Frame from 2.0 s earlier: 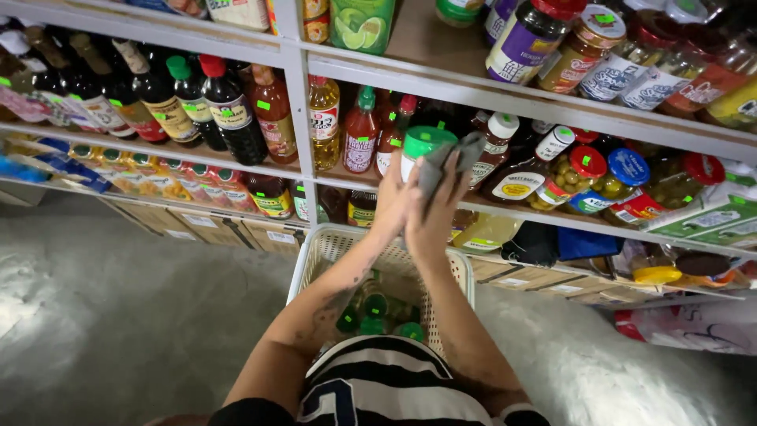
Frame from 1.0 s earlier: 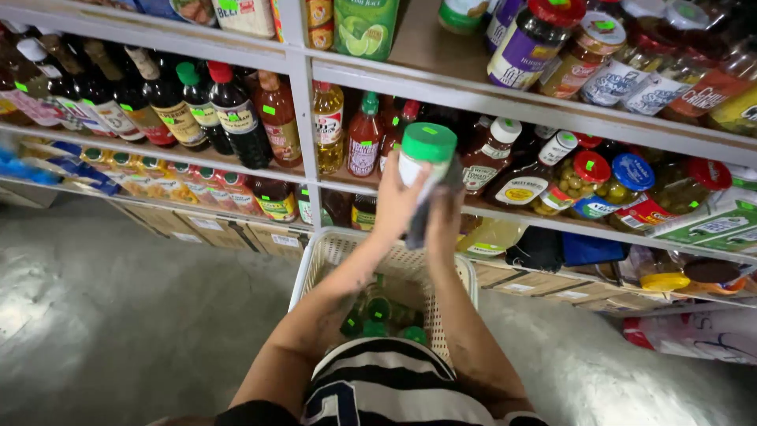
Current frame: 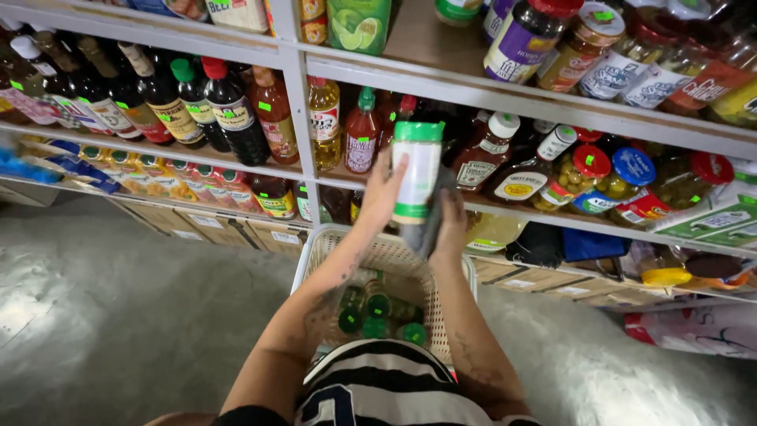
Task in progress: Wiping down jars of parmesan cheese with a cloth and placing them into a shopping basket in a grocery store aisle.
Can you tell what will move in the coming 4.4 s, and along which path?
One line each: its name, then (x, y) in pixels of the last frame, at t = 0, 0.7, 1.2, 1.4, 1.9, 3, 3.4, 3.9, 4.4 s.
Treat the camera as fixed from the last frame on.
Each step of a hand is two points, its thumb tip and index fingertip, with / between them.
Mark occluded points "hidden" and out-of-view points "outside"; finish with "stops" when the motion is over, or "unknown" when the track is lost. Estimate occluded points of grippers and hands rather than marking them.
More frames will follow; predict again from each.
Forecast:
green-lidded parmesan jar: (415, 172) (401, 176) (412, 180) (409, 174) (406, 187) (405, 173) (402, 173) (416, 197) (413, 175)
gray cloth: (431, 222) (449, 188) (435, 158) (410, 183) (428, 166) (421, 197) (427, 196) (434, 189) (443, 140)
left hand: (400, 152)/(397, 142) (363, 161)/(397, 149) (393, 152)/(417, 158) (395, 161)/(402, 163) (394, 161)/(395, 158) (385, 154)/(396, 156) (376, 151)/(391, 150) (422, 198)/(411, 171) (422, 174)/(407, 147)
right hand: (445, 193)/(443, 180) (445, 197)/(465, 184) (439, 176)/(449, 156) (400, 204)/(406, 173) (417, 178)/(431, 142) (416, 201)/(431, 171) (427, 194)/(433, 176) (432, 164)/(421, 154) (432, 166)/(460, 130)

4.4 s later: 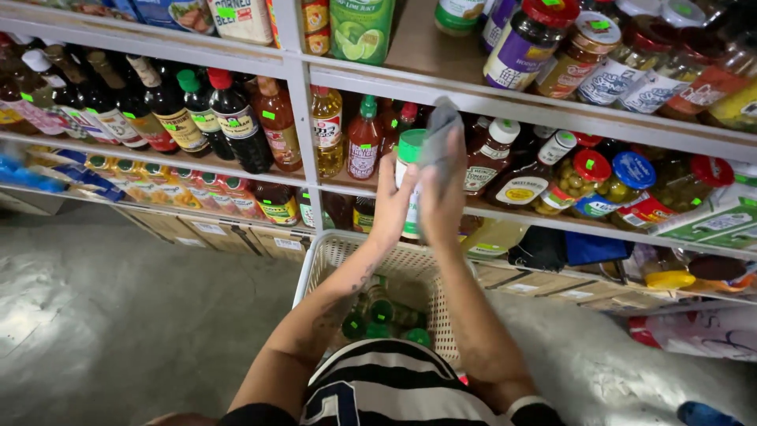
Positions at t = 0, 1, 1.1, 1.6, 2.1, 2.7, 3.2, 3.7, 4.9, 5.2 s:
green-lidded parmesan jar: (410, 178) (419, 160) (417, 179) (419, 175) (422, 158) (411, 163) (445, 151) outside outside outside
gray cloth: (439, 142) (441, 161) (460, 146) (438, 218) (445, 171) (423, 227) (456, 214) (480, 60) (466, 106) (461, 98)
left hand: (419, 176)/(404, 149) (421, 170)/(411, 164) (410, 160)/(400, 154) (389, 147)/(418, 156) (419, 161)/(410, 151) (374, 143)/(399, 133) (430, 167)/(411, 118) (472, 44)/outside (458, 27)/outside (457, 31)/outside
right hand: (428, 169)/(455, 132) (413, 188)/(436, 155) (449, 167)/(469, 131) (453, 164)/(426, 152) (429, 183)/(460, 152) (449, 172)/(426, 155) (423, 212)/(466, 153) (455, 66)/(519, 25) (449, 75)/(476, 24) (448, 80)/(474, 28)

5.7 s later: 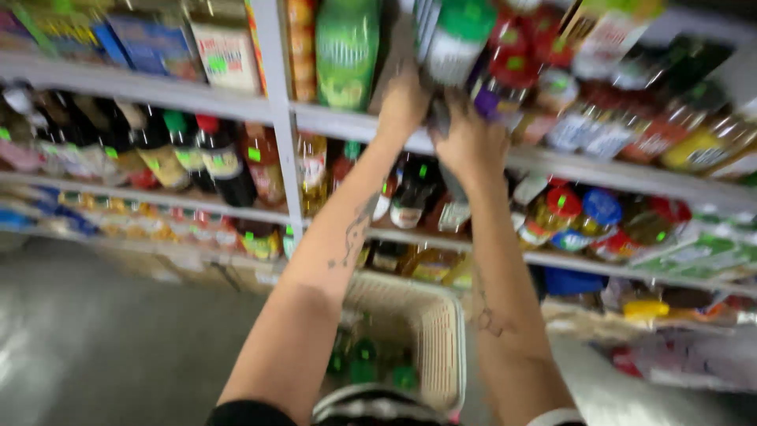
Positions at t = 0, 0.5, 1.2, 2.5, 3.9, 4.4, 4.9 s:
gray cloth: (442, 136) (418, 284) (402, 378) (417, 205) (450, 233) (428, 265) (443, 212)
green-lidded parmesan jar: (403, 375) (403, 375) (396, 369) (398, 224) (425, 208) (413, 197) (417, 199)

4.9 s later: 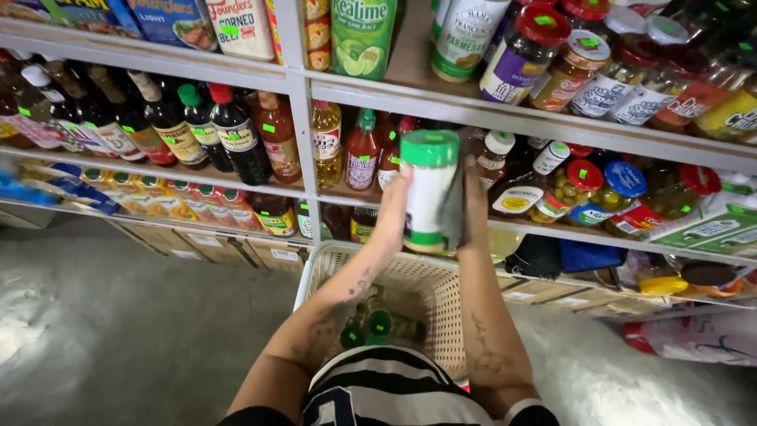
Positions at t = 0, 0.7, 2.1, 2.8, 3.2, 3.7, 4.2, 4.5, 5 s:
gray cloth: (453, 204) (437, 233) (423, 209) (450, 215) (440, 226) (433, 215) (422, 209) (442, 218) (453, 174)
green-lidded parmesan jar: (428, 192) (427, 181) (408, 209) (420, 202) (411, 193) (402, 182) (401, 191) (413, 198) (415, 207)
left hand: (408, 173)/(422, 177) (428, 178)/(418, 151) (435, 232)/(415, 182) (404, 177)/(409, 165) (393, 176)/(403, 158) (373, 161)/(398, 161) (387, 167)/(400, 166) (396, 171)/(412, 175) (411, 183)/(414, 171)
right hand: (473, 168)/(468, 157) (461, 197)/(445, 183) (419, 184)/(422, 163) (441, 185)/(440, 172) (444, 181)/(439, 160) (444, 192)/(425, 181) (432, 193)/(421, 183) (449, 183)/(438, 164) (444, 188)/(456, 162)

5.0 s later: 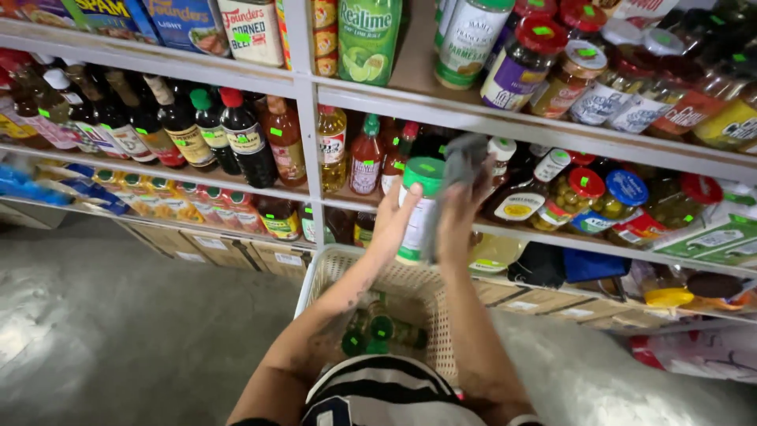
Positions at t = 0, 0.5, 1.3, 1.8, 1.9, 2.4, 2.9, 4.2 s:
gray cloth: (457, 175) (442, 220) (411, 223) (428, 232) (425, 220) (495, 165) (498, 123) (490, 135)
green-lidded parmesan jar: (419, 208) (410, 192) (412, 170) (419, 173) (408, 166) (514, 65) (509, 23) (497, 37)
left hand: (415, 184)/(417, 172) (385, 159)/(407, 161) (400, 159)/(402, 153) (423, 176)/(404, 146) (425, 182)/(402, 152) (504, 131)/(495, 8) (510, 81)/outside (498, 89)/(458, 16)
right hand: (448, 189)/(460, 163) (448, 187)/(444, 160) (428, 203)/(439, 171) (450, 190)/(436, 175) (447, 193)/(439, 180) (480, 124)/(520, 87) (496, 86)/(541, 44) (494, 97)/(514, 87)

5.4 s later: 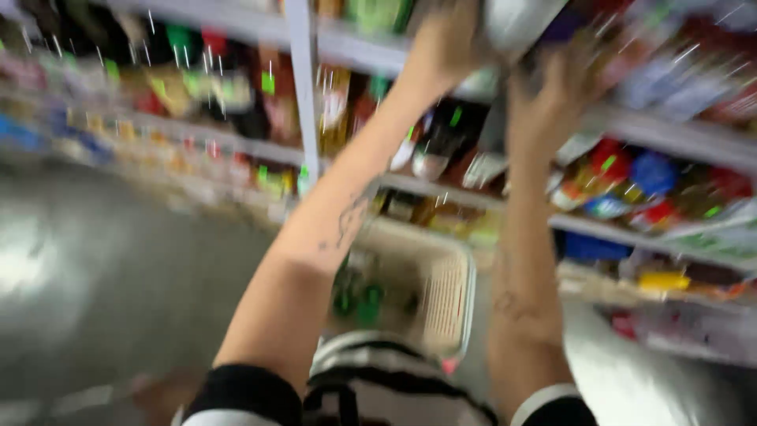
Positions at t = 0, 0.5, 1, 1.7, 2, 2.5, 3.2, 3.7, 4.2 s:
gray cloth: (499, 118) (415, 209) (394, 352) (402, 348) (447, 252) (424, 192) (421, 206) (396, 170) (397, 151)
green-lidded parmesan jar: (367, 312) (367, 312) (361, 334) (375, 332) (366, 245) (391, 177) (412, 139) (394, 121) (386, 115)
left hand: (512, 52)/outside (418, 224)/(406, 188) (351, 318)/(351, 318) (361, 331)/(369, 308) (378, 268)/(356, 220) (365, 148)/(389, 144) (410, 133)/(395, 103) (390, 106)/(391, 114) (376, 111)/(387, 111)
right hand: (512, 69)/(543, 59) (419, 195)/(432, 174) (386, 323)/(389, 320) (382, 334)/(390, 325) (447, 222)/(441, 207) (404, 157)/(422, 123) (442, 165)/(431, 158) (398, 145)/(430, 113) (388, 160)/(434, 117)

